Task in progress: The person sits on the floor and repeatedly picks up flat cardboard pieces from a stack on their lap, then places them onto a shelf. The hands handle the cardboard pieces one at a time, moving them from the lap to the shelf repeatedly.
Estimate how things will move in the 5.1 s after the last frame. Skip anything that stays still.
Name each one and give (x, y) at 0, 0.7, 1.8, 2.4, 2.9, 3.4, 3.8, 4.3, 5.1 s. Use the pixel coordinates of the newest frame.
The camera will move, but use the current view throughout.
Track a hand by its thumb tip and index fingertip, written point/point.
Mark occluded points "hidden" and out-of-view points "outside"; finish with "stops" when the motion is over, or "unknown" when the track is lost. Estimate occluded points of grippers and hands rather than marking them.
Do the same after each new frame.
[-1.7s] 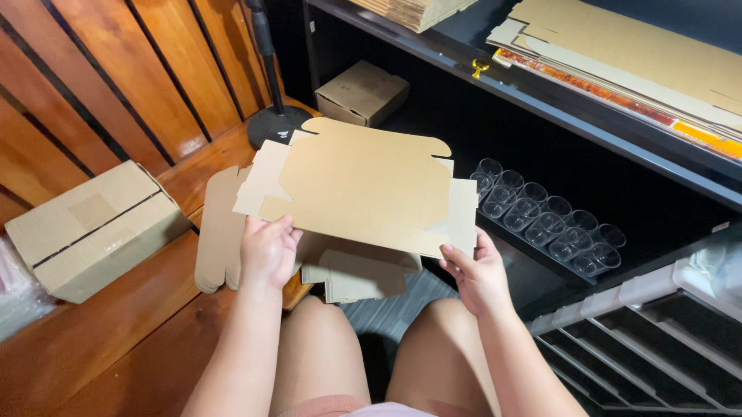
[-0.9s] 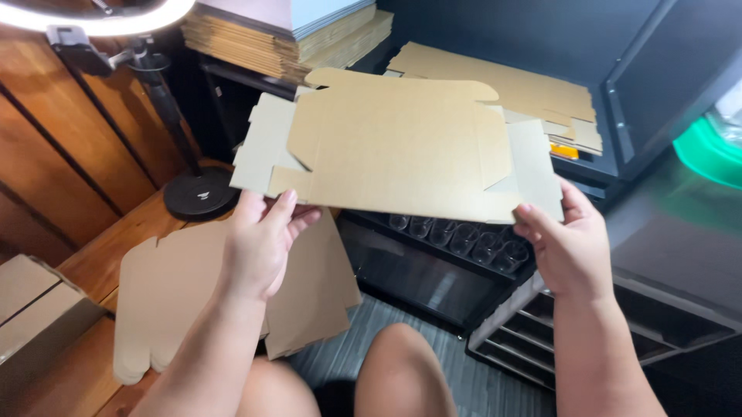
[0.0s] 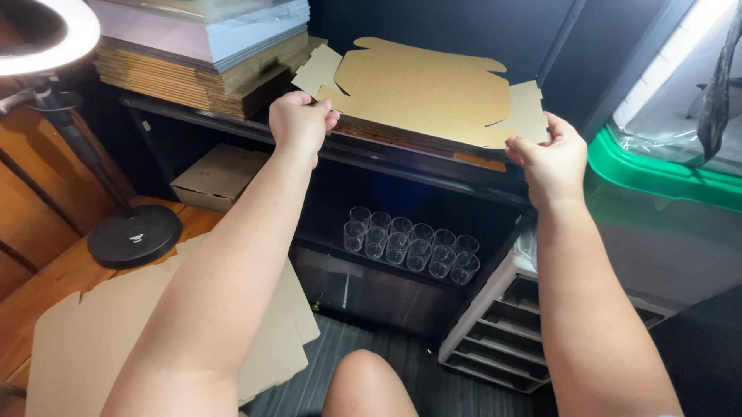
folded cardboard box blank with rounded tabs: (420, 93) (419, 106) (409, 106) stops
left hand: (325, 102)/(312, 103) (336, 110)/(322, 111) (300, 150)/(259, 141) (139, 356)/(120, 350) (94, 408)/(71, 402) (99, 406)/(71, 401) stops
right hand: (509, 135)/(538, 114) (500, 139)/(533, 115) (451, 165)/(471, 135) (328, 288)/(329, 280) (308, 311)/(317, 315) (299, 319)/(312, 326) (299, 320)/(313, 327) (301, 319)/(312, 326) (298, 322)/(310, 319)

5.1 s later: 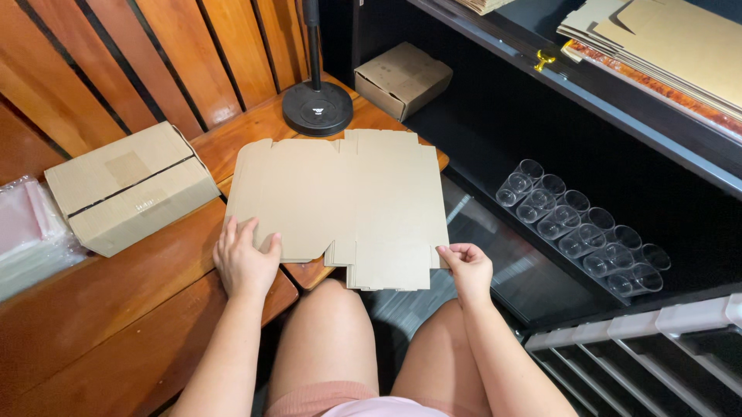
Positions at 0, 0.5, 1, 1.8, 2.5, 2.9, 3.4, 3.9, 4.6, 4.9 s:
cardboard box blank with long rounded flap: (341, 206) (344, 205) (356, 204) (372, 203) (353, 201) (349, 209) (352, 206) (358, 204) (380, 210) (377, 175)
left hand: (276, 237)/(256, 222) (279, 238)/(256, 222) (287, 237)/(265, 222) (299, 244)/(295, 226) (288, 232)/(279, 208) (294, 243)/(304, 229) (293, 241)/(301, 228) (284, 203)/(276, 192) (325, 183)/(315, 173) (323, 165)/(311, 163)
right hand: (438, 246)/(448, 249) (443, 239)/(455, 231) (451, 240)/(471, 224) (525, 232)/(502, 218) (396, 226)/(403, 210) (394, 236)/(401, 229) (389, 239)/(394, 225) (409, 243)/(411, 225) (476, 234)/(437, 233) (520, 230)/(454, 218)

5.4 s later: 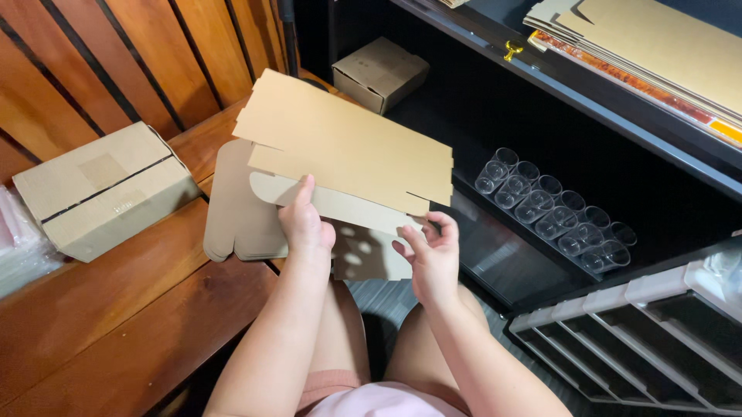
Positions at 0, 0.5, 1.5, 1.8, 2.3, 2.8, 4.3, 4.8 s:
cardboard box blank with long rounded flap: (345, 156) (347, 163) (588, 41) (685, 11) (696, 16) (677, 37) (685, 41) (643, 43)
left hand: (311, 172)/(297, 178) (304, 177)/(294, 183) (486, 88)/(485, 37) (591, 18)/outside outside (599, 12)/outside outside (418, 148)/(415, 134)
right hand: (405, 228)/(430, 215) (404, 230)/(420, 206) (712, 157)/(736, 117) outside outside outside outside (556, 168)/(568, 148)

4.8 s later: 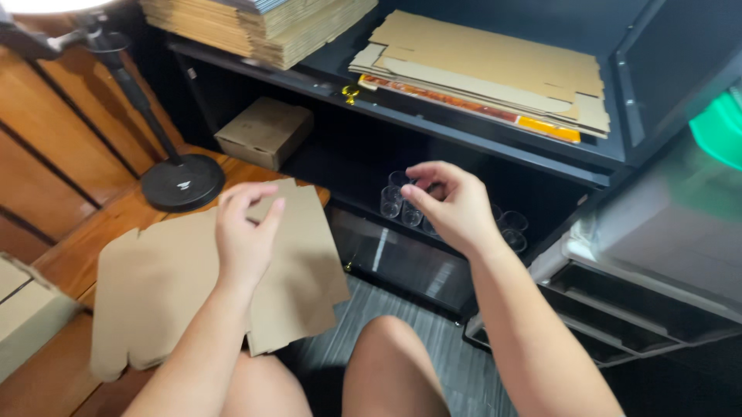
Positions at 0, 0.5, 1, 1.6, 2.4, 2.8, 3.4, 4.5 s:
left hand: (280, 203)/(272, 191) (138, 332)/(125, 326) (139, 347)/(110, 340) (141, 346)/(98, 342) (132, 347)/(97, 353) (123, 342)/(97, 353) (114, 341)/(97, 351) (115, 347)/(81, 348)
right hand: (405, 191)/(410, 170) (351, 259)/(355, 261) (335, 270)/(345, 281) (333, 274)/(344, 283) (332, 276)/(343, 274) (329, 278)/(341, 276) (330, 276)/(340, 273) (330, 280)/(340, 261)

